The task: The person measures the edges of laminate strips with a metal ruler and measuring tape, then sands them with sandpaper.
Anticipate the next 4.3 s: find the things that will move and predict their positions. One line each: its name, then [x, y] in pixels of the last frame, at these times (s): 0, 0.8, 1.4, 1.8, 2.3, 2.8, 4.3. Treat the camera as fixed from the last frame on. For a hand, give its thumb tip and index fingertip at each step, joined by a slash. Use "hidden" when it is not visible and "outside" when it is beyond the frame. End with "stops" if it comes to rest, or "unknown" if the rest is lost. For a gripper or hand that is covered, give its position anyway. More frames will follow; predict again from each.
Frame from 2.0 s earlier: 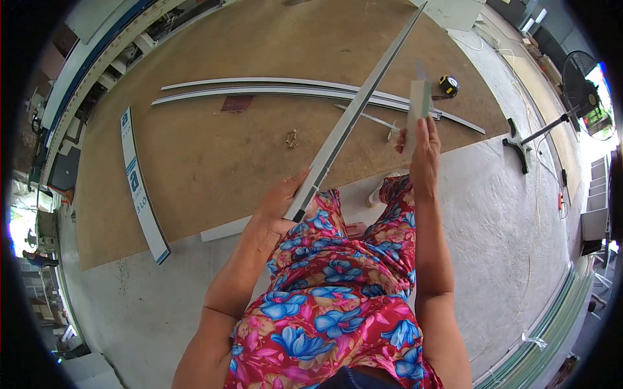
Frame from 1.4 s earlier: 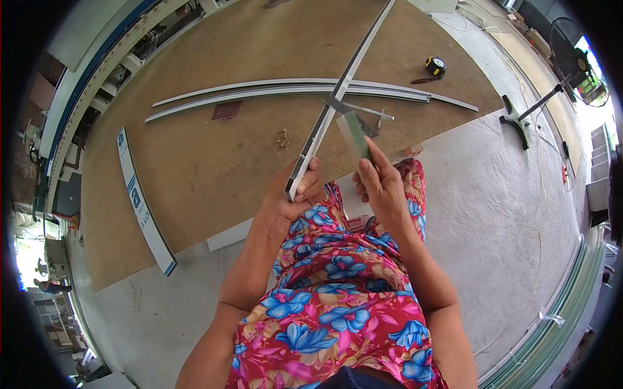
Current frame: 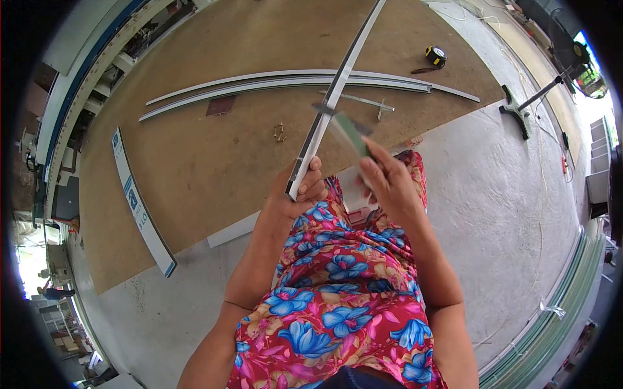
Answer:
green-edged block tool with metal blade: [350, 133] [346, 126] [353, 98] [360, 148] [336, 175] [335, 174] [327, 176]
left hand: [303, 157]/[313, 166] [295, 149]/[310, 165] [292, 150]/[307, 165] [295, 153]/[311, 165] [302, 152]/[321, 165] [300, 150]/[319, 164] [295, 150]/[313, 168]
right hand: [363, 161]/[361, 139] [368, 148]/[363, 116] [383, 113]/[371, 87] [378, 170]/[359, 148] [349, 200]/[338, 176] [343, 201]/[336, 175] [342, 207]/[334, 180]

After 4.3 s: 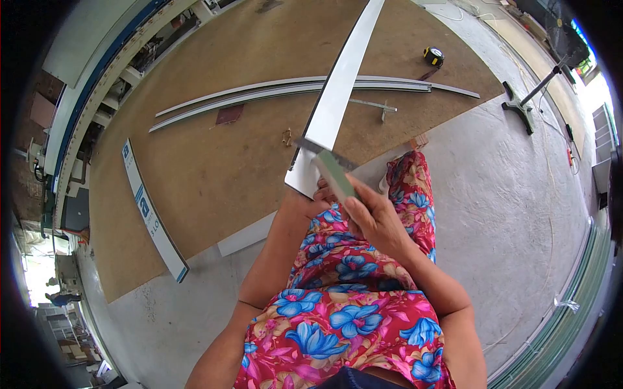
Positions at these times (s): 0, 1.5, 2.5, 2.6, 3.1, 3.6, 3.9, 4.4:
long white laminate strip with dark edge: [338, 91] [336, 94] [329, 93] [329, 93] [327, 94] [326, 97] [327, 97] [333, 98]
green-edged block tool with metal blade: [334, 173] [330, 194] [322, 158] [328, 148] [322, 167] [323, 161] [322, 161] [334, 155]
left hand: [302, 152]/[320, 168] [307, 152]/[331, 159] [302, 155]/[322, 162] [301, 153]/[324, 162] [300, 154]/[320, 162] [299, 158]/[319, 167] [300, 159]/[318, 170] [308, 165]/[319, 177]
right hand: [350, 202]/[341, 178] [346, 215]/[332, 198] [351, 165]/[340, 145] [355, 157]/[344, 135] [352, 171]/[337, 150] [355, 158]/[340, 141] [357, 157]/[339, 141] [371, 154]/[351, 137]

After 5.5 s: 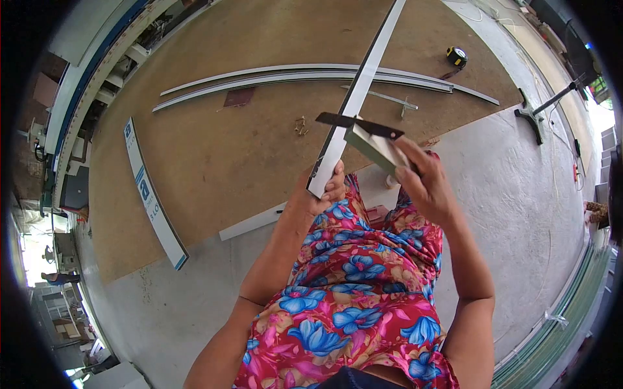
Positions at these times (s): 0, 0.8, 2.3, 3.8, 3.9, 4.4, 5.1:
long white laminate strip with dark edge: [359, 89] [363, 94] [364, 94] [359, 77] [352, 76] [331, 84] [334, 85]
green-edged block tool with metal blade: [369, 145] [365, 182] [356, 200] [354, 128] [342, 137] [358, 66] [384, 25]
left hand: [326, 158]/[336, 172] [326, 159]/[341, 173] [327, 161]/[341, 173] [309, 170]/[321, 187] [296, 175]/[309, 195] [260, 229]/[274, 244] [243, 249]/[260, 264]
right hand: [395, 174]/[389, 138] [386, 209]/[374, 185] [377, 224]/[362, 198] [379, 145]/[367, 128] [368, 146]/[357, 130] [372, 69]/[363, 68] [385, 30]/[387, 31]

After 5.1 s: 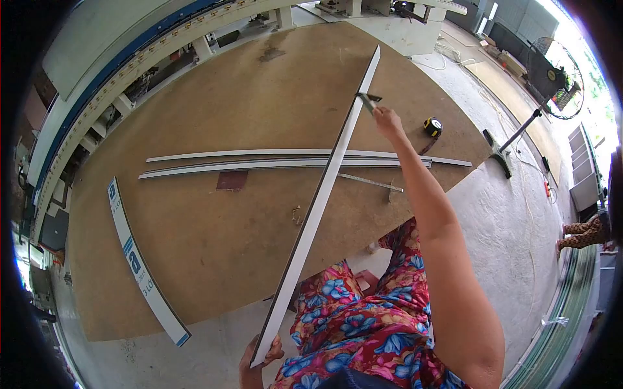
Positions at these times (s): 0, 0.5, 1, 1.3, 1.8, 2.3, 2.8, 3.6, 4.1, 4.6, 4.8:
long white laminate strip with dark edge: [330, 175] [338, 176] [345, 187] [342, 191] [307, 214] [300, 222] [280, 233] [282, 233] [287, 216] [294, 206] [294, 203]
green-edged block tool with metal blade: [370, 104] [293, 164] [311, 189] [308, 206] [267, 272] [264, 297] [297, 246] [319, 170] [338, 105] [342, 81] [342, 78]
left hand: [257, 333]/[274, 344] [260, 334]/[281, 345] [282, 344]/[305, 349] [315, 320]/[310, 312] [296, 331]/[291, 322] [289, 334]/[281, 332] [255, 353]/[250, 359] [260, 356]/[256, 362] [261, 355]/[255, 362] [260, 361]/[252, 364] [259, 358]/[249, 362]
right hand: [371, 110]/[372, 109] [310, 182]/[310, 156] [326, 206]/[324, 180] [326, 225]/[324, 197] [290, 285]/[281, 259] [288, 309]/[275, 285] [327, 240]/[308, 232] [343, 167]/[329, 158] [357, 111]/[347, 97] [359, 87]/[351, 75] [357, 83]/[353, 70]

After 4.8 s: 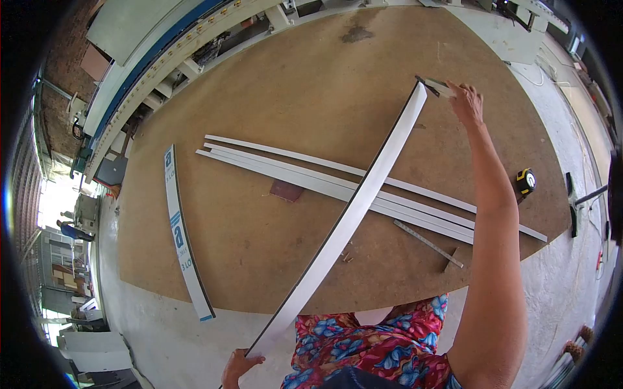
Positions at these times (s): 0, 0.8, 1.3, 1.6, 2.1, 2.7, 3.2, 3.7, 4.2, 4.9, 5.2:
long white laminate strip with dark edge: [350, 220] [322, 244] [333, 234] [334, 227] [334, 226] [335, 227] [336, 226] [337, 227] [328, 241] [301, 274] [327, 270]
green-edged block tool with metal blade: [436, 87] [458, 124] [442, 109] [438, 103] [439, 98] [438, 97] [430, 101] [435, 97] [406, 140] [386, 223] [439, 154]
left hand: [264, 358]/[255, 356] [238, 358]/[229, 348] [251, 361]/[241, 359] [247, 356]/[237, 355] [248, 353]/[240, 352] [250, 355]/[240, 353] [251, 353]/[242, 353] [253, 355]/[243, 354] [253, 352]/[243, 350] [258, 341]/[248, 334] [296, 335]/[283, 321]
right hand: [453, 97]/[451, 80] [459, 128]/[455, 128] [445, 113]/[440, 110] [440, 109]/[438, 103] [439, 110]/[441, 101] [439, 109]/[441, 100] [433, 113]/[431, 105] [436, 107]/[437, 101] [412, 157]/[409, 150] [404, 236]/[393, 224] [442, 161]/[438, 153]

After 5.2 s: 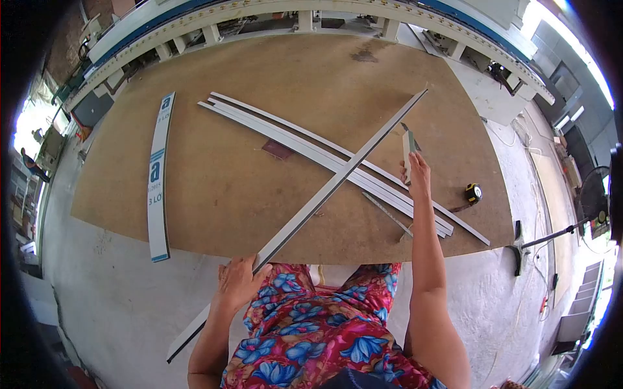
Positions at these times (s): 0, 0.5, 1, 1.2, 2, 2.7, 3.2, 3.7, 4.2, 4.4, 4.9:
long white laminate strip with dark edge: [310, 208] [305, 213] [304, 219] [305, 221] [311, 214] [312, 216] [309, 221] [320, 215] [306, 210] [304, 204] [302, 199]
green-edged block tool with metal blade: [409, 148] [396, 145] [361, 195] [373, 191] [390, 163] [368, 178] [331, 242] [336, 238] [378, 163] [371, 135] [356, 122]
left hand: [268, 268]/[254, 257] [274, 260]/[257, 257] [275, 262]/[258, 255] [278, 266]/[262, 265] [261, 261]/[263, 276] [265, 263]/[267, 282] [268, 263]/[271, 282] [276, 285]/[284, 273] [246, 315]/[259, 309] [236, 318]/[247, 314] [221, 318]/[234, 321]
right hand: [411, 153]/[408, 148] [396, 155]/[395, 149] [364, 215]/[365, 202] [379, 203]/[376, 195] [392, 172]/[390, 166] [371, 195]/[371, 184] [339, 268]/[337, 247] [346, 260]/[342, 242] [382, 178]/[379, 168] [374, 144]/[370, 139] [358, 132]/[356, 129]

